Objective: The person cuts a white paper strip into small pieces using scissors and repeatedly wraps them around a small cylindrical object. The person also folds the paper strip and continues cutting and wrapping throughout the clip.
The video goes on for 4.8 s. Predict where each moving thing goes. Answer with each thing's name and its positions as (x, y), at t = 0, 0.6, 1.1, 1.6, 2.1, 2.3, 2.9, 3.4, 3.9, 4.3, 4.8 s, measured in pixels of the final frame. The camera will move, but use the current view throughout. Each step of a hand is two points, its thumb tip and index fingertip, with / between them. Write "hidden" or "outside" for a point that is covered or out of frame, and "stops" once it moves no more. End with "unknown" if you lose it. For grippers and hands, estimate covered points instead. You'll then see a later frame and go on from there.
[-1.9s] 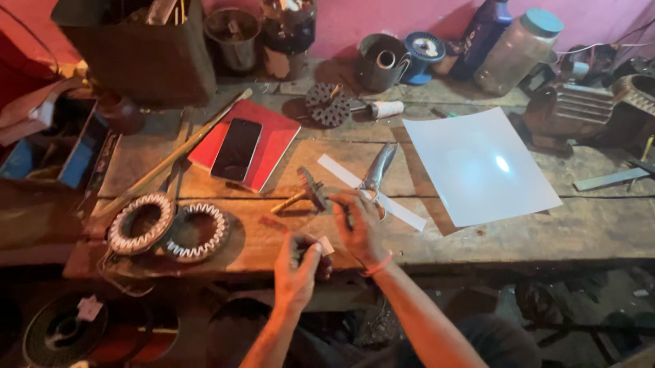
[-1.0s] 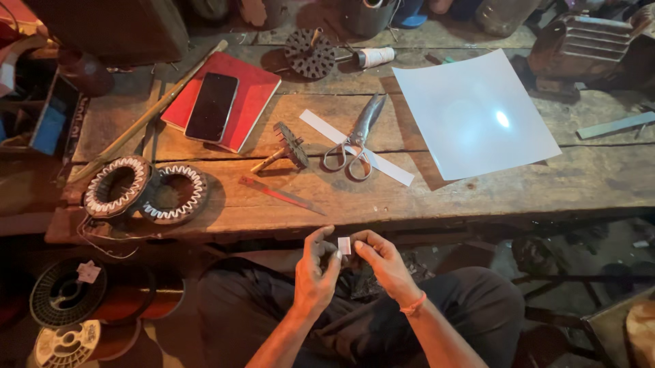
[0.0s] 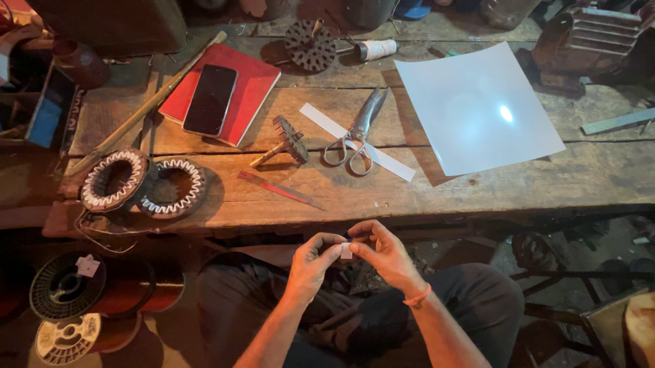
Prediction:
small white paper piece: (346, 250) (344, 251) (348, 242) (350, 244) (349, 239) (351, 239) (390, 205) (393, 211) (387, 215) stops
large metal scissors: (356, 135) (356, 135) (356, 135) (356, 135) (356, 135) (356, 135) (363, 128) (353, 208) (372, 272) (373, 263) (373, 261)
left hand: (339, 247)/(343, 242) (337, 247)/(339, 246) (342, 253)/(340, 246) (343, 247)/(341, 247) (348, 242)/(340, 247) (347, 240)/(345, 232) (357, 154)/(354, 144) (352, 221)/(339, 196) (364, 307)/(352, 253) (359, 299)/(353, 246) (360, 300)/(354, 245)
right hand: (353, 246)/(352, 233) (349, 248)/(348, 244) (354, 240)/(354, 238) (357, 241)/(356, 239) (357, 241)/(359, 237) (359, 242)/(359, 236) (392, 212)/(395, 200) (393, 216)/(392, 211) (389, 225)/(395, 204) (388, 228)/(390, 211) (386, 227)/(387, 210)

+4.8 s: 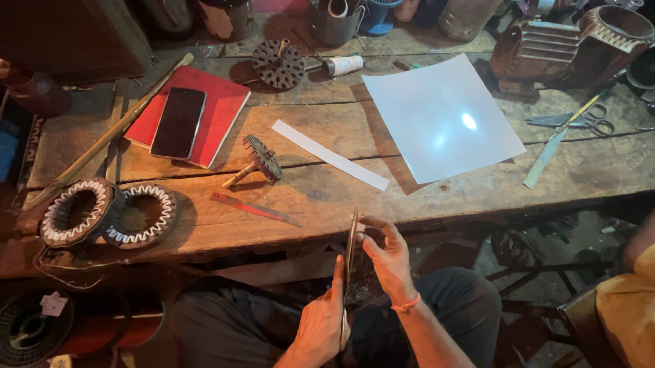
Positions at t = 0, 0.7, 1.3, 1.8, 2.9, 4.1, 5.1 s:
small white paper piece: (360, 228) (359, 229) (356, 234) (366, 228) (367, 231) (356, 231) (318, 238)
large metal scissors: (348, 274) (347, 275) (336, 278) (340, 276) (348, 277) (327, 176) (327, 178)
left hand: (342, 314)/(332, 259) (339, 313)/(331, 259) (341, 310)/(326, 254) (349, 315)/(334, 257) (336, 317)/(332, 260) (332, 213)/(336, 192) (314, 243)/(311, 230)
right hand: (363, 238)/(363, 220) (361, 239)/(361, 222) (358, 236)/(357, 223) (365, 232)/(364, 220) (367, 235)/(368, 226) (367, 231)/(367, 212) (331, 240)/(330, 233)

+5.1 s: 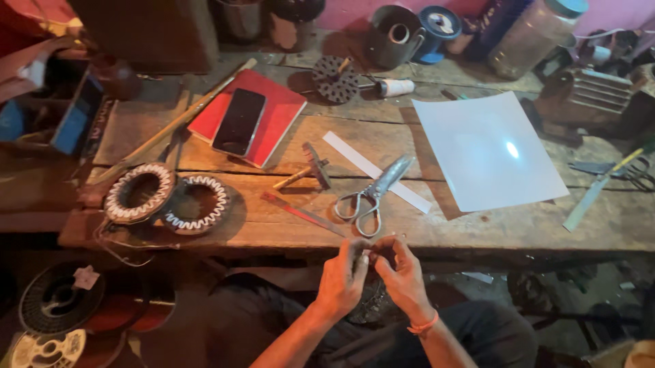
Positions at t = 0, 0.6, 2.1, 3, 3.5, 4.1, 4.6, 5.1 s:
small white paper piece: (366, 252) (346, 235) (374, 275) (375, 278) (372, 274) (369, 277) (370, 273) (368, 249)
left hand: (365, 257)/(365, 243) (333, 249)/(336, 225) (372, 270)/(371, 272) (370, 275)/(367, 274) (371, 268)/(367, 266) (365, 267)/(362, 283) (361, 263)/(360, 277) (360, 257)/(355, 252)
right hand: (376, 256)/(375, 249) (351, 235)/(350, 228) (383, 273)/(377, 276) (378, 281)/(381, 285) (370, 279)/(372, 281) (377, 272)/(377, 280) (367, 283)/(367, 283) (368, 252)/(369, 248)

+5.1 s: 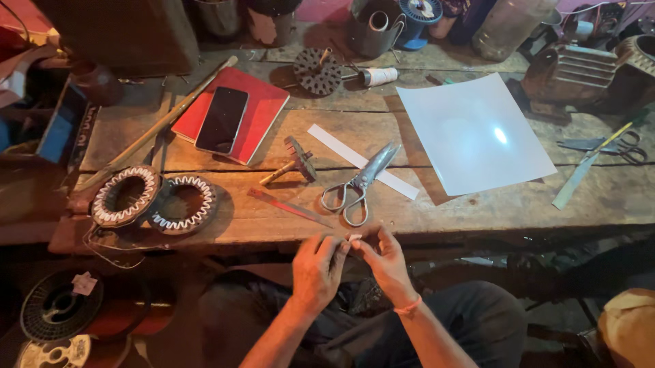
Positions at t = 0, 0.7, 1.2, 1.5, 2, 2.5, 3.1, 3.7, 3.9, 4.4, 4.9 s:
small white paper piece: (355, 238) (328, 219) (330, 219) (330, 218) (330, 220) (330, 222) (349, 230) hidden hidden hidden hidden
red hacksaw blade: (292, 209) (281, 218) (274, 224) (271, 220) (271, 222) (271, 227) (251, 217) stops
left hand: (346, 247)/(340, 242) (311, 253)/(322, 240) (322, 222)/(322, 216) (316, 223)/(320, 217) (312, 232)/(325, 214) (308, 240)/(320, 227) (338, 240)/(341, 233) (310, 228)/(315, 200) (306, 205)/(303, 192) (294, 171)/(286, 165) (295, 171)/(293, 165)
right hand: (355, 242)/(356, 237) (337, 234)/(332, 224) (344, 247)/(331, 226) (341, 245)/(329, 227) (346, 253)/(330, 219) (342, 248)/(335, 218) (355, 226)/(346, 226) (329, 206)/(327, 202) (318, 196)/(317, 191) (309, 181)/(311, 163) (309, 182)/(311, 164)

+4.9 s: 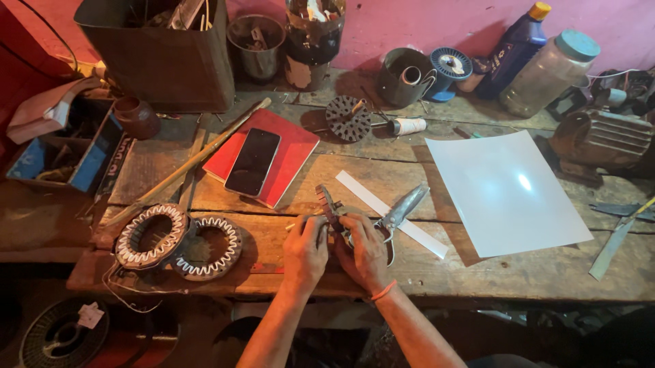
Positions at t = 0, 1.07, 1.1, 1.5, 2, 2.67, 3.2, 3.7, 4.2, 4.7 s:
small white paper piece: hidden hidden hidden hidden hidden hidden hidden hidden (322, 226) (373, 317)
left hand: (324, 225)/(324, 219) (323, 226)/(310, 202) (321, 225)/(309, 203) (319, 228)/(317, 217) (322, 235)/(319, 217) (330, 227)/(317, 209) (331, 225)/(322, 210) (327, 230)/(325, 216) (320, 230)/(317, 227) (362, 317)/(362, 310)
right hand: (337, 236)/(342, 219) (339, 235)/(343, 216) (339, 235)/(343, 215) (340, 233)/(341, 215) (340, 231)/(340, 214) (343, 221)/(341, 209) (341, 216)/(340, 207) (337, 233)/(340, 214) (338, 235)/(344, 214) (381, 317)/(378, 309)

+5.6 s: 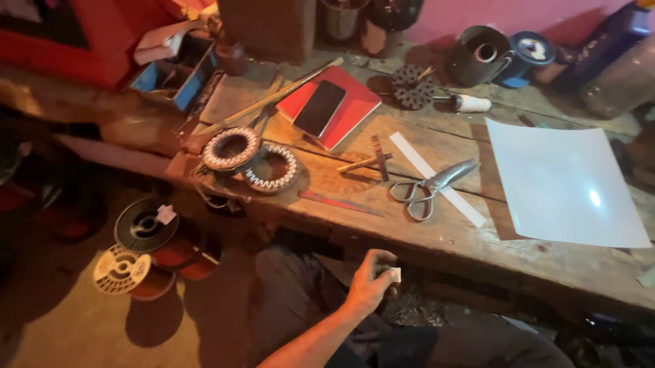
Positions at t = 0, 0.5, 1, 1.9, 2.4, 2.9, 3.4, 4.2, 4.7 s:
small white paper piece: (395, 275) (401, 277) (408, 286) (405, 286) (406, 285) (409, 288) (497, 271) hidden hidden
long white paper strip: (436, 181) (436, 181) (436, 181) (436, 181) (436, 181) (436, 181) (436, 181) (438, 235) (387, 270)
left hand: (393, 273)/(391, 264) (398, 278)/(397, 274) (410, 286)/(410, 283) (402, 289)/(397, 284) (403, 285)/(397, 283) (404, 290)/(401, 283) (473, 262)/(476, 239) (448, 283)/(454, 268) (437, 318)/(447, 286)
right hand: (400, 261)/(398, 258) (381, 253)/(381, 245) (408, 258)/(413, 242) (412, 289)/(411, 286) (412, 288)/(412, 287) (414, 289)/(419, 286) (499, 271)/(505, 274) (462, 282)/(447, 277) (431, 317)/(432, 322)

